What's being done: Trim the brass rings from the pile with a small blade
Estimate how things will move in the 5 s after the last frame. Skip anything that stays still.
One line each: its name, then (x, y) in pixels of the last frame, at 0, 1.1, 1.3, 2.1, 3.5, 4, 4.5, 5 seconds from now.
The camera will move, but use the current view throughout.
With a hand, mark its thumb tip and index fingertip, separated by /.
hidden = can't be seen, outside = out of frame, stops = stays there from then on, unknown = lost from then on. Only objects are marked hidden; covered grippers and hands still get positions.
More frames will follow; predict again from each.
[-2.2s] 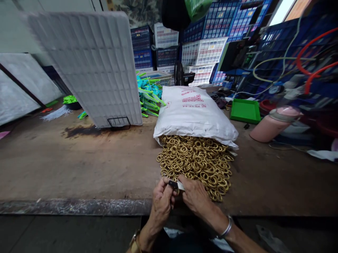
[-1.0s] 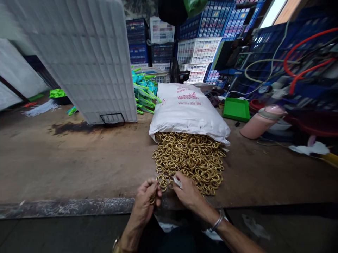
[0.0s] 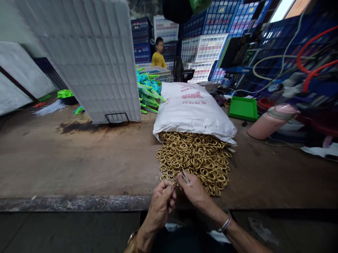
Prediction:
small blade with white-wrapped handle: (185, 178) (165, 181) (166, 181) (176, 178) (174, 178) (167, 189) (176, 184) (177, 180)
small bunch of brass rings: hidden (141, 191) (142, 192) (161, 189) (154, 211) (138, 194) (147, 193) (156, 192)
brass ring: hidden hidden hidden (168, 179) (159, 189) hidden hidden hidden
left hand: (173, 184)/(172, 189) (141, 177)/(144, 178) (142, 179)/(145, 176) (169, 182)/(169, 183) (159, 191)/(159, 196) (139, 182)/(142, 179) (157, 182)/(159, 180) (169, 185)/(168, 190)
right hand: (178, 177)/(180, 186) (171, 185)/(168, 178) (173, 185)/(169, 180) (170, 177)/(175, 186) (184, 183)/(178, 180) (175, 192)/(170, 184) (169, 183)/(173, 191) (168, 180)/(172, 188)

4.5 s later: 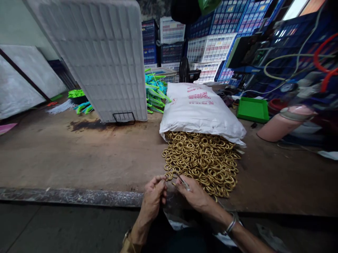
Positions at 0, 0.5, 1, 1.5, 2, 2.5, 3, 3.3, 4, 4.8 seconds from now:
small blade with white-wrapped handle: (184, 183) (184, 178) (186, 176) (177, 185) (176, 178) (167, 179) (180, 175) (185, 173) (185, 176) (179, 183)
small bunch of brass rings: (155, 190) (164, 189) (170, 199) (164, 203) (157, 208) (147, 191) (155, 192) (162, 187) (165, 187) hidden
brass ring: (174, 183) (176, 183) (176, 183) (171, 185) (161, 189) hidden hidden hidden hidden hidden
brass ring: hidden hidden hidden hidden hidden hidden (174, 176) (173, 180) (176, 182) (175, 183)
left hand: (165, 180)/(166, 179) (177, 183)/(176, 188) (173, 181)/(173, 187) (169, 181)/(169, 185) (159, 188)/(157, 195) (148, 180)/(149, 175) (159, 179)/(158, 182) (173, 182)/(173, 177) (178, 181)/(177, 186) (175, 180)/(174, 186)
right hand: (177, 182)/(180, 189) (176, 179)/(180, 186) (178, 177)/(179, 185) (187, 194)/(177, 187) (184, 184)/(178, 179) (175, 183)/(171, 175) (177, 175)/(177, 182) (175, 177)/(176, 176) (177, 176)/(181, 182) (184, 188)/(179, 186)

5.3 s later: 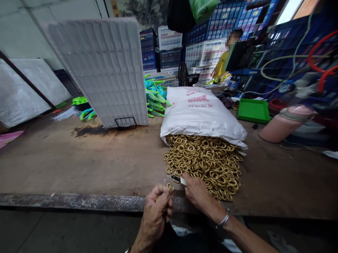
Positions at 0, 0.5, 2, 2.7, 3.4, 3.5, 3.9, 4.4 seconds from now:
small blade with white-wrapped handle: (180, 180) (169, 184) (179, 179) (184, 181) (180, 189) (179, 190) (194, 189) (248, 182)
small bunch of brass rings: hidden (137, 187) (160, 193) (163, 194) (166, 195) (165, 197) (178, 213) (192, 229)
brass ring: hidden hidden (170, 185) (175, 186) (175, 191) (175, 192) (192, 220) hidden
left hand: (168, 188)/(167, 194) (137, 176)/(139, 176) (169, 186)/(172, 189) (175, 186)/(175, 195) (176, 187)/(175, 194) (176, 189)/(175, 196) (190, 220)/(189, 229) (195, 215)/(196, 219)
right hand: (188, 187)/(182, 183) (175, 189)/(171, 176) (171, 186)/(174, 189) (177, 181)/(179, 188) (189, 199)/(179, 191) (189, 199)/(179, 191) (202, 197)/(195, 193) (241, 181)/(239, 185)

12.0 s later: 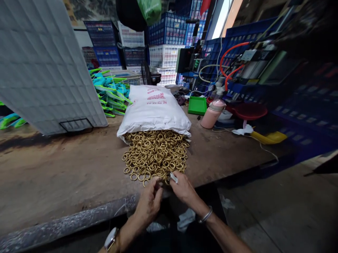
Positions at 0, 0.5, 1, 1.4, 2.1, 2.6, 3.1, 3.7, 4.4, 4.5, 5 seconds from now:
small blade with white-wrapped handle: (173, 176) (173, 172) (171, 171) (168, 179) (159, 191) (164, 179) (158, 158) (161, 155) (166, 155) (166, 155) (161, 160)
brass ring: (166, 181) (165, 176) (161, 176) (158, 184) (150, 190) (155, 195) (145, 188) hidden hidden hidden hidden
left hand: (161, 189)/(164, 180) (162, 176)/(168, 173) (161, 180)/(165, 182) (159, 184)/(160, 188) (150, 187)/(152, 192) (154, 193)/(155, 201) (143, 186)/(147, 185) (148, 170)/(148, 175) (149, 157)/(150, 157) (149, 157)/(147, 153) (151, 160)/(151, 161)
right hand: (173, 179)/(172, 182) (168, 174)/(171, 178) (164, 170)/(165, 178) (161, 178)/(161, 182) (166, 195)/(159, 193) (172, 187)/(165, 182) (164, 162)/(158, 155) (164, 157)/(161, 156) (160, 155)/(163, 160) (160, 156)/(163, 161) (152, 161)/(156, 166)

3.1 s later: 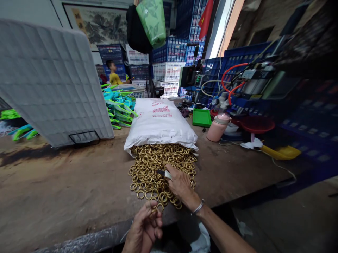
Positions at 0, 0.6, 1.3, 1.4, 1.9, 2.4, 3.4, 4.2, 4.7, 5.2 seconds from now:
small blade with white-wrapped handle: (165, 174) (168, 170) (174, 171) (175, 172) (170, 177) (172, 178) (165, 184) (164, 190) (161, 190) (167, 197)
brass ring: hidden hidden hidden hidden (162, 177) (159, 184) (157, 185) (155, 188) (153, 191) (139, 189)
left hand: (152, 207)/(156, 205) (156, 188)/(156, 194) (157, 173)/(157, 173) (157, 173)/(155, 168) (160, 176)/(159, 178) (155, 177)/(154, 181) (157, 188)/(160, 191) (153, 186)/(154, 193) (155, 189)/(154, 195) (137, 185)/(140, 194)
right hand: (172, 178)/(166, 170) (172, 172)/(169, 171) (169, 171)/(171, 176) (168, 172)/(171, 177) (160, 177)/(164, 183) (163, 179)/(162, 179) (157, 182)/(162, 189) (165, 191)/(161, 194) (169, 198)/(161, 193) (176, 203)/(169, 199)

